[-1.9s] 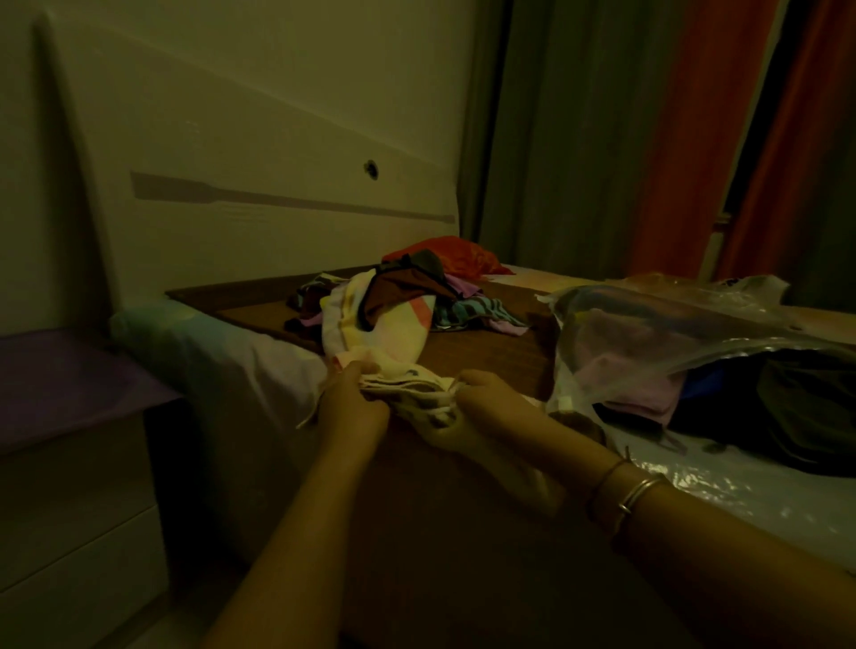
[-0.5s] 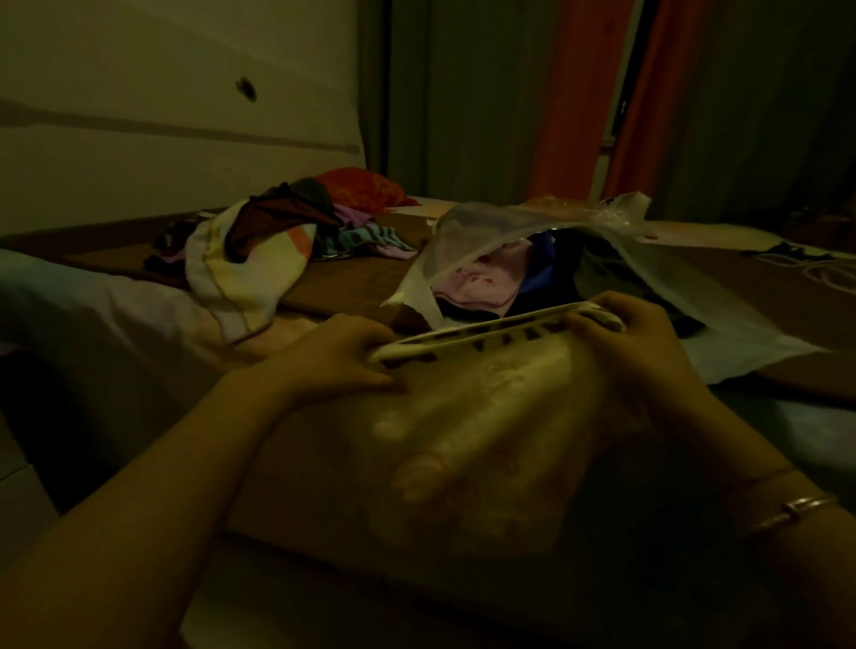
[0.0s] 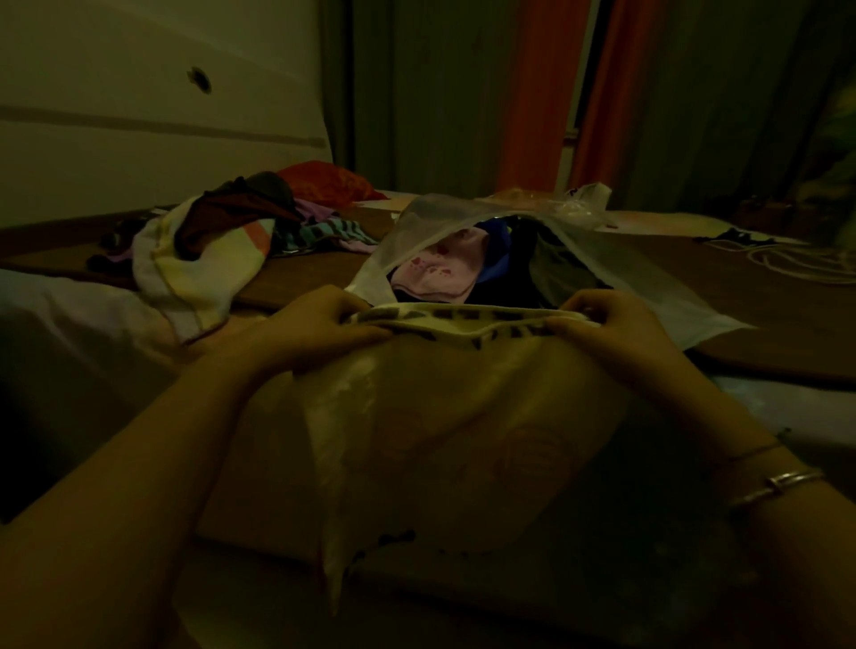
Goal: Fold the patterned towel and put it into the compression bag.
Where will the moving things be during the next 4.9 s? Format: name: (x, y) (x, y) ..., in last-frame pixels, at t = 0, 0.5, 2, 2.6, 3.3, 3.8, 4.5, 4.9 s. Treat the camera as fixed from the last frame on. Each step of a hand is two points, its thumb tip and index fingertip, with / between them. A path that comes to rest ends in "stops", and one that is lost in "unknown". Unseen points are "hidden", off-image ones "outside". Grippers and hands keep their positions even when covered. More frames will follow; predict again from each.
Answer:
cream towel with pink print and dark-marked border: (455, 422) (477, 481) (456, 421) (476, 424) (490, 410) (479, 401) (467, 385) (510, 352)
left hand: (393, 329)/(376, 339) (463, 325)/(453, 347) (436, 293)/(430, 302) (423, 262)/(427, 276) (468, 296)/(455, 265) (478, 361)/(474, 290) (433, 373)/(430, 333) (467, 285)/(467, 270)
right hand: (545, 312)/(547, 317) (493, 340)/(480, 339) (517, 341)/(528, 329) (506, 372)/(508, 341) (583, 339)/(570, 345) (566, 372)/(594, 272) (525, 374)/(516, 331) (531, 290)/(538, 284)

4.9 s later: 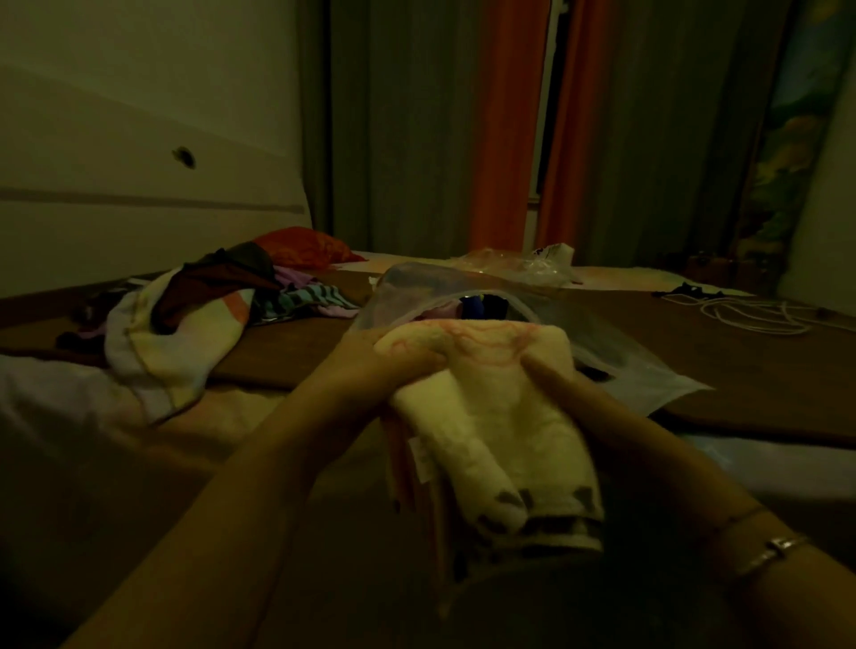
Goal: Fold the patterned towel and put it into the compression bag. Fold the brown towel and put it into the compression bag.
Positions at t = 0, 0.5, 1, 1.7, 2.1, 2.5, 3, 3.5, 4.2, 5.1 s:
cream towel with pink print and dark-marked border: (488, 422) (462, 363) (454, 338) (429, 323) (465, 297) (453, 290) (434, 296) (433, 307) stops
brown towel with dark trim: (211, 280) (211, 280) (211, 280) (211, 280) (211, 280) (211, 280) (211, 280) (211, 280) (176, 293) (437, 522)
multicolored striped towel: (171, 348) (171, 348) (171, 348) (171, 348) (171, 348) (171, 348) (171, 348) (171, 348) (148, 346) (178, 337)
clear plastic compression bag: (535, 314) (517, 322) (503, 332) (522, 343) (510, 324) (520, 315) (512, 320) stops
left hand: (442, 365)/(441, 348) (386, 347)/(374, 332) (356, 334)/(344, 349) (366, 363)/(371, 383) (357, 315)/(371, 327) (362, 309)/(371, 328) (311, 354)/(321, 379) (108, 405)/(123, 394) (147, 371)/(149, 360) (419, 369)/(421, 378)
right hand: (503, 364)/(509, 357) (470, 310)/(467, 289) (466, 284)/(470, 297) (407, 376)/(410, 335) (393, 348)/(387, 304) (398, 334)/(396, 304) (368, 354)/(369, 348) (201, 356)/(194, 351) (186, 297)/(170, 320) (417, 355)/(402, 352)

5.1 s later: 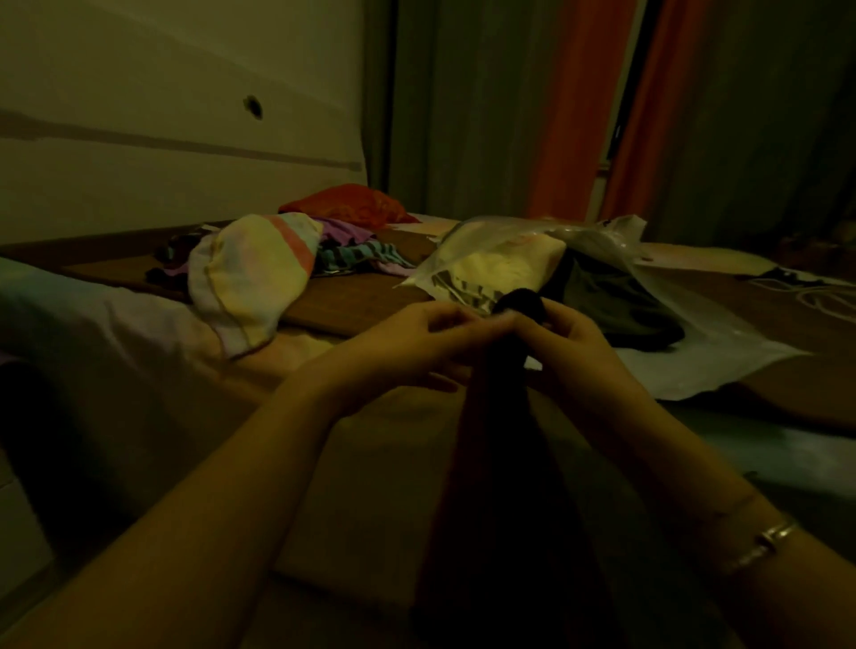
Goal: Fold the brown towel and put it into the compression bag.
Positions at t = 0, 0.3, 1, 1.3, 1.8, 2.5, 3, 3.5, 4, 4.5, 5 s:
brown towel with dark trim: (502, 482) (533, 470) (484, 437) (495, 458) (470, 416) (480, 457) (521, 475) (519, 463) (470, 457) (480, 408) (517, 417)
left hand: (509, 324)/(504, 335) (533, 320)/(518, 308) (496, 308)/(492, 292) (525, 349)/(524, 339) (427, 282)/(418, 283) (509, 318)/(504, 309) (546, 305)/(553, 320) (546, 305)/(557, 330) (472, 307)/(497, 314) (460, 285)/(489, 283) (443, 253)/(459, 250)
right hand: (504, 310)/(487, 306) (522, 314)/(507, 309) (562, 368)/(561, 365) (551, 326)/(537, 316) (590, 388)/(580, 383) (542, 335)/(523, 329) (542, 325)/(552, 324) (549, 329)/(560, 333) (580, 358)/(590, 383) (594, 345)/(611, 347) (592, 352)/(562, 353)

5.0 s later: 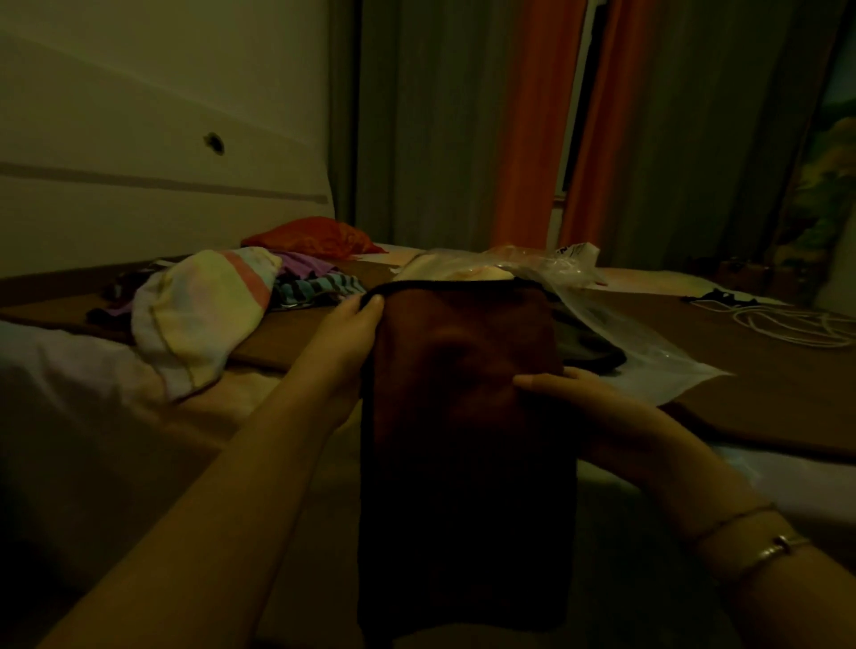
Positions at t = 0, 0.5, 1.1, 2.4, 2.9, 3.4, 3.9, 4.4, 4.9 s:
brown towel with dark trim: (465, 448) (561, 426) (511, 449) (505, 397) (509, 323) (535, 329) (558, 324) (549, 320) (537, 314)
left hand: (382, 290)/(400, 287) (464, 387)/(444, 317) (443, 401)/(474, 348) (422, 313)/(430, 327) (461, 320)/(442, 307) (506, 373)/(501, 352) (501, 405)/(500, 362) (488, 388)/(494, 360) (257, 350)/(275, 347)
right hand: (523, 384)/(499, 384) (592, 336)/(559, 325) (594, 389)/(581, 353) (542, 356)/(532, 359) (540, 290)/(540, 294) (563, 322)/(577, 297) (501, 342)/(518, 308) (521, 362)/(505, 320) (306, 307)/(292, 322)

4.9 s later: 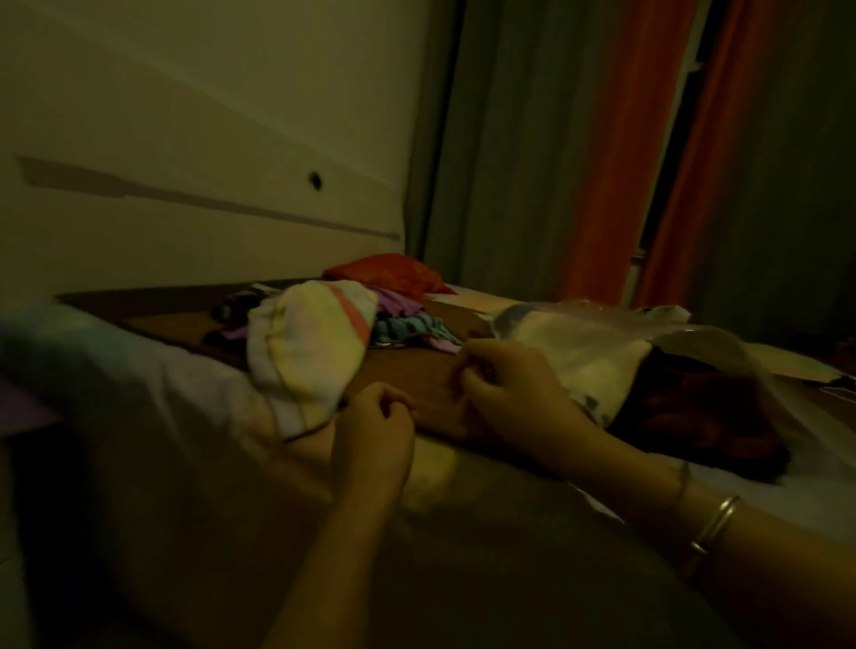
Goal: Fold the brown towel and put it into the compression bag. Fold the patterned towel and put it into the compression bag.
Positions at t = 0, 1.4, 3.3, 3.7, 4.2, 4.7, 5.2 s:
multicolored striped towel: (308, 348) (509, 457) (601, 558) (616, 554) (558, 538) (563, 562) (630, 581)
left hand: (393, 403)/(415, 403) (543, 455)/(585, 425) (654, 411)/(651, 440) (769, 408)/(774, 387) (677, 401)/(705, 398) (664, 410)/(654, 409) (718, 434)/(719, 424)
right hand: (465, 366)/(449, 381) (638, 445)/(626, 444) (755, 432)/(775, 415) (738, 398)/(702, 380) (714, 454)/(708, 398) (746, 430)/(749, 457) (777, 436)/(777, 414)

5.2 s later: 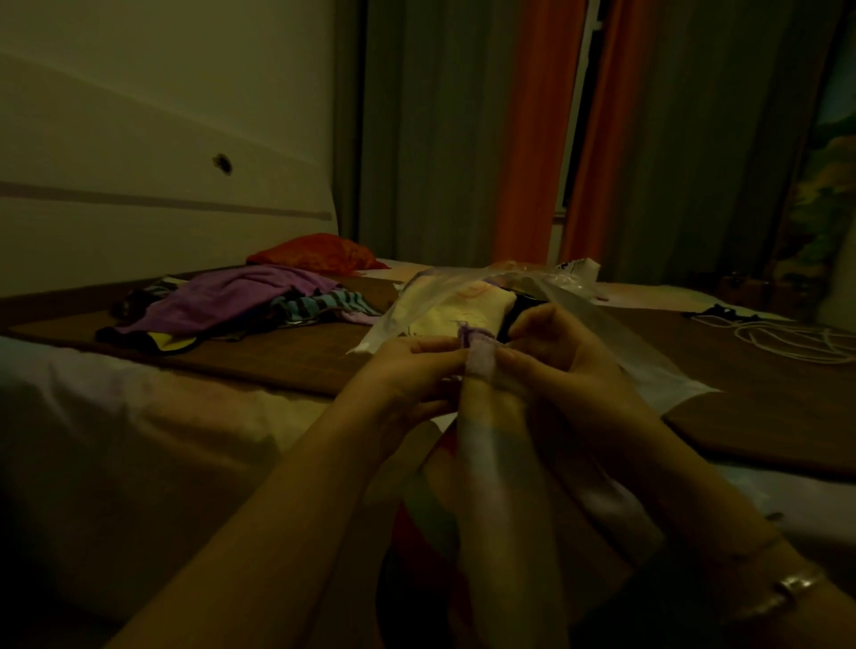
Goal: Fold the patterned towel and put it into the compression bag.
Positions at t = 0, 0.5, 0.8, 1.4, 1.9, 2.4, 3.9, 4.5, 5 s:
multicolored striped towel: (495, 488) (492, 491) (478, 491) (436, 511) (441, 493) (457, 537) (436, 486) (445, 494) (493, 471)
left hand: (485, 353)/(490, 346) (486, 326)/(508, 347) (482, 333)/(492, 329) (381, 322)/(393, 319) (329, 329)/(330, 336) (388, 336)/(387, 346) (414, 330)/(425, 339) (489, 372)/(501, 379) (481, 468)/(468, 422)
right hand: (502, 347)/(506, 331) (497, 332)/(495, 325) (492, 350)/(499, 332) (568, 509)/(552, 479) (566, 443)/(580, 446) (530, 411)/(517, 404) (497, 392)/(503, 413) (490, 414)/(491, 366) (561, 364)/(549, 355)

